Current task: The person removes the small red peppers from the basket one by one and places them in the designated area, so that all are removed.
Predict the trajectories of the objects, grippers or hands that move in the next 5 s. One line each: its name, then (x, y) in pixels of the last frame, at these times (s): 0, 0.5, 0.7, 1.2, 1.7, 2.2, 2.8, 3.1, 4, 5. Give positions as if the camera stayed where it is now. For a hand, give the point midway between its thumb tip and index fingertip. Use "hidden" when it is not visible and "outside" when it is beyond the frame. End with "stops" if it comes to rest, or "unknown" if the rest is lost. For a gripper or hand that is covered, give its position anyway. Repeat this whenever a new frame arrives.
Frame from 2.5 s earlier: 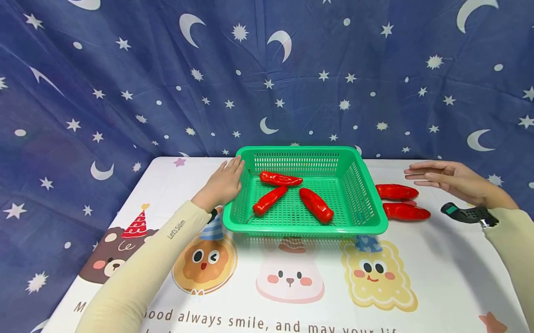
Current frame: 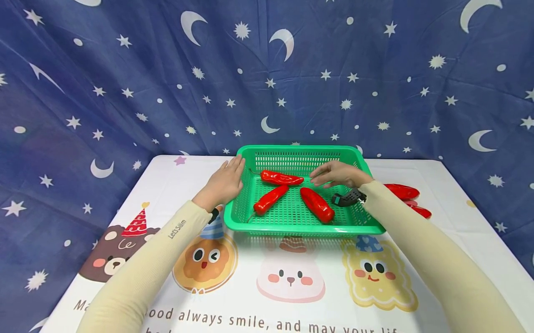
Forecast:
right hand: (312, 180) (309, 189) (308, 192) (309, 193) (306, 193) (303, 186) (304, 195) (307, 193) (306, 183) (310, 189)

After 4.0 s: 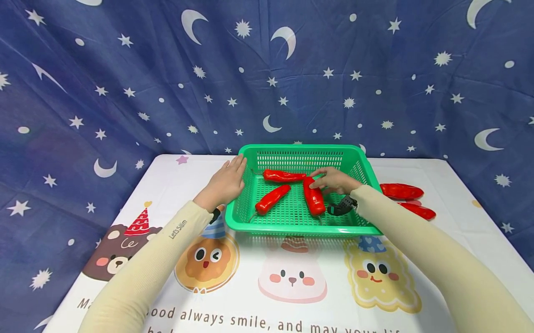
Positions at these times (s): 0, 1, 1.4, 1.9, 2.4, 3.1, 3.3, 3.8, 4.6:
red pepper: (314, 197) (323, 201) (325, 201) (326, 202) (327, 202) (327, 202) (328, 202) (315, 199) (313, 199)
right hand: (308, 183) (312, 189) (319, 190) (321, 190) (320, 182) (324, 196) stops

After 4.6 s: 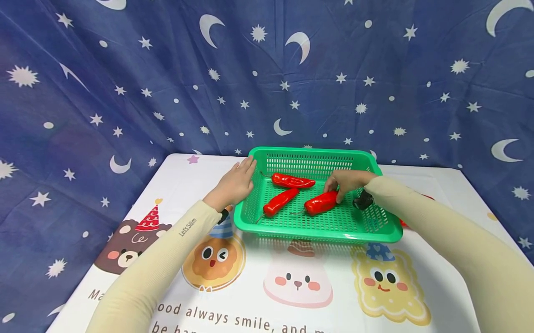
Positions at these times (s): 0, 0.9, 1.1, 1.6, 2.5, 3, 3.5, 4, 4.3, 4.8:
red pepper: (322, 203) (314, 199) (317, 196) (328, 189) (378, 174) (414, 179) (438, 201) (447, 216) (444, 227) (436, 240)
right hand: (330, 200) (324, 195) (327, 192) (340, 186) (393, 173) (431, 181) (452, 204) (459, 219) (458, 229) (446, 240)

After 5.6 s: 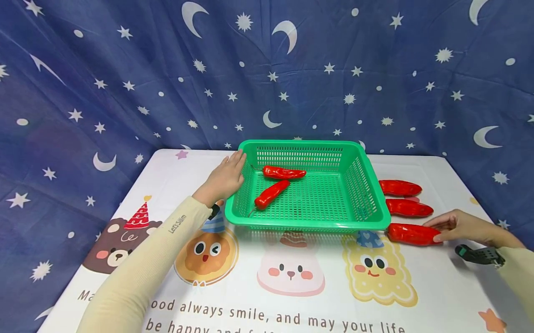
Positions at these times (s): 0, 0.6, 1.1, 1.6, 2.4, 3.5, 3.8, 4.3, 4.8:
right hand: (426, 234) (424, 235) (428, 230) (438, 210) (407, 162) (311, 168) (296, 175) (281, 179) (282, 182)

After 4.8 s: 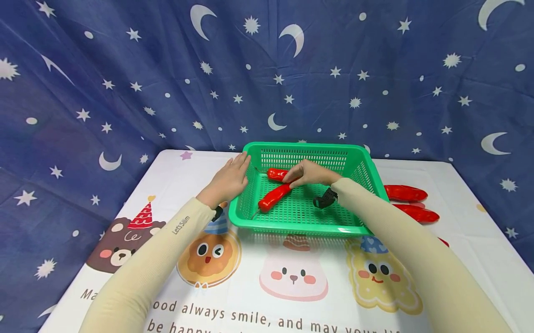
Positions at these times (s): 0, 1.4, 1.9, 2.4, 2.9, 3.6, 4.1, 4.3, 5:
red pepper: (275, 196) (281, 205) (284, 202) (294, 197) (315, 183) (358, 159) (393, 144) (403, 140) (420, 147)
right hand: (286, 185) (288, 198) (293, 195) (303, 189) (325, 177) (372, 154) (409, 141) (418, 140) (431, 147)

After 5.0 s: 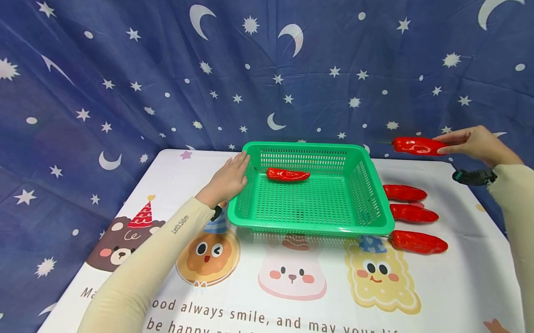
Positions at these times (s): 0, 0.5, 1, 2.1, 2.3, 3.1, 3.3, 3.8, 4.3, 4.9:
red pepper: (420, 146) (409, 160) (399, 168) (392, 175) stops
right hand: (431, 146) (419, 161) (411, 169) (404, 177) (404, 176) (414, 171) (417, 168) (404, 164) (381, 151) (356, 140)

